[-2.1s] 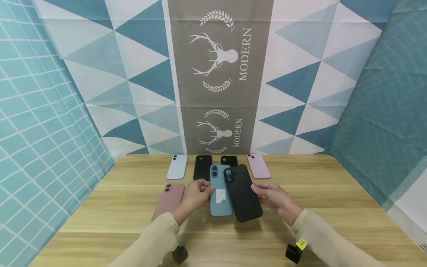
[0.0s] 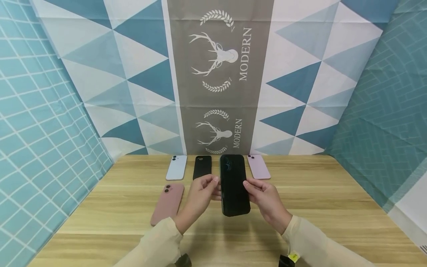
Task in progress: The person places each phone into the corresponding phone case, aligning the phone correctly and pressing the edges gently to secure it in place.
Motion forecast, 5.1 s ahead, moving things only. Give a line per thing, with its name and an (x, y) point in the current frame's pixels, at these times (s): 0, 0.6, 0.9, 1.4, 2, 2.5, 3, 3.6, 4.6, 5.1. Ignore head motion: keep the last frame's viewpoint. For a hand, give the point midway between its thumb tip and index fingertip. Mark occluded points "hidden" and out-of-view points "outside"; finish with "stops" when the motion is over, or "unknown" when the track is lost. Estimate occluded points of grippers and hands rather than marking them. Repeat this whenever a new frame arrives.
teal phone: (234, 185) (231, 180) (229, 178) (231, 178) (231, 176) (231, 171) (237, 179) (234, 195) (236, 204) (235, 209)
black phone case: (235, 185) (231, 180) (229, 178) (231, 178) (231, 176) (231, 171) (237, 179) (234, 195) (236, 204) (235, 209)
left hand: (219, 183) (218, 182) (216, 180) (226, 199) (225, 200) (223, 191) (229, 202) (219, 189) (223, 193) (220, 182)
right hand: (243, 182) (235, 192) (236, 195) (236, 195) (236, 195) (238, 188) (244, 179) (237, 193) (241, 185) (238, 189)

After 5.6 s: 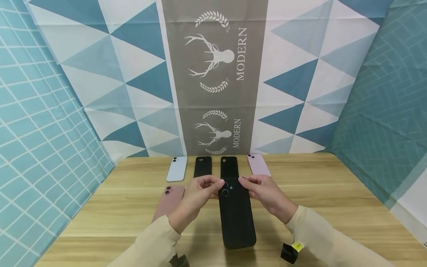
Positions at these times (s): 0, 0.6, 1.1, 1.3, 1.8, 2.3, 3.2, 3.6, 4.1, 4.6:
teal phone: (236, 213) (235, 210) (233, 208) (233, 206) (235, 204) (232, 196) (230, 188) (231, 188) (225, 181) (225, 182)
black phone case: (236, 213) (235, 210) (233, 208) (233, 206) (235, 204) (232, 196) (230, 188) (231, 188) (225, 181) (225, 182)
right hand: (234, 182) (235, 183) (234, 183) (231, 187) (231, 187) (232, 190) (232, 187) (232, 192) (231, 191) (231, 195)

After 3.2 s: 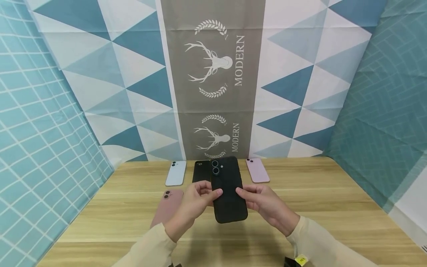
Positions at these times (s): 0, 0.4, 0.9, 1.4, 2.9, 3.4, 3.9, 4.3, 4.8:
teal phone: (229, 190) (230, 191) (225, 184) (225, 184) (226, 183) (231, 194) (228, 203) (216, 214) (213, 216)
black phone case: (229, 190) (230, 191) (225, 184) (225, 184) (226, 183) (231, 194) (228, 203) (216, 214) (213, 216)
left hand: (216, 194) (219, 196) (213, 193) (215, 193) (218, 208) (220, 217) (213, 202) (203, 210) (200, 216)
right hand: (231, 190) (231, 194) (230, 194) (230, 197) (229, 198) (233, 198) (229, 206) (240, 200) (249, 194)

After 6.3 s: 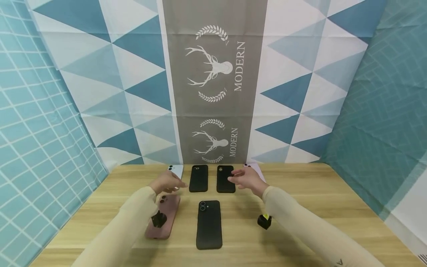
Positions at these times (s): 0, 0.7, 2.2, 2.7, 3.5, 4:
black phone case: (225, 179) (225, 179) (227, 171) (232, 171) (229, 174) (228, 169)
left hand: (179, 188) (173, 180) (172, 178) (169, 178) (159, 175) (160, 173)
right hand: (226, 178) (220, 188) (219, 185) (221, 182) (225, 182) (233, 178)

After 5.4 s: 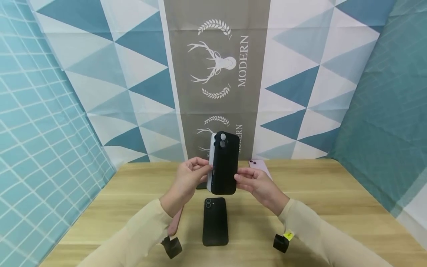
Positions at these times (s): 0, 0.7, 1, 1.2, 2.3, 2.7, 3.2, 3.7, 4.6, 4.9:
pale blue phone: (219, 163) (221, 166) (227, 171) (225, 174) (223, 173) (226, 188) (228, 198) (228, 204) (231, 212) (232, 217)
black phone case: (225, 163) (228, 168) (229, 171) (225, 174) (223, 173) (226, 188) (228, 198) (228, 204) (231, 212) (232, 217)
left hand: (207, 168) (211, 171) (212, 173) (213, 179) (211, 191) (220, 204) stops
right hand: (229, 175) (231, 177) (231, 179) (229, 181) (226, 202) (230, 197) (230, 210) (233, 207) (236, 202) (237, 194)

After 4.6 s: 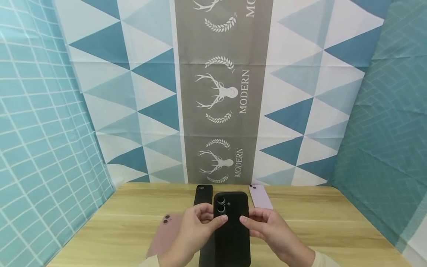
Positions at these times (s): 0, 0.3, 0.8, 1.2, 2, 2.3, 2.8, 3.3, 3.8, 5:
pale blue phone: (232, 229) (233, 234) (236, 236) (230, 234) (229, 238) (230, 239) (232, 237) (235, 225) (238, 212) (233, 186)
black phone case: (232, 229) (233, 234) (236, 236) (230, 234) (229, 238) (230, 239) (232, 237) (235, 225) (238, 212) (233, 186)
right hand: (237, 220) (238, 212) (242, 214) (237, 209) (235, 211) (235, 210) (235, 210) (238, 212) (241, 206) (238, 215)

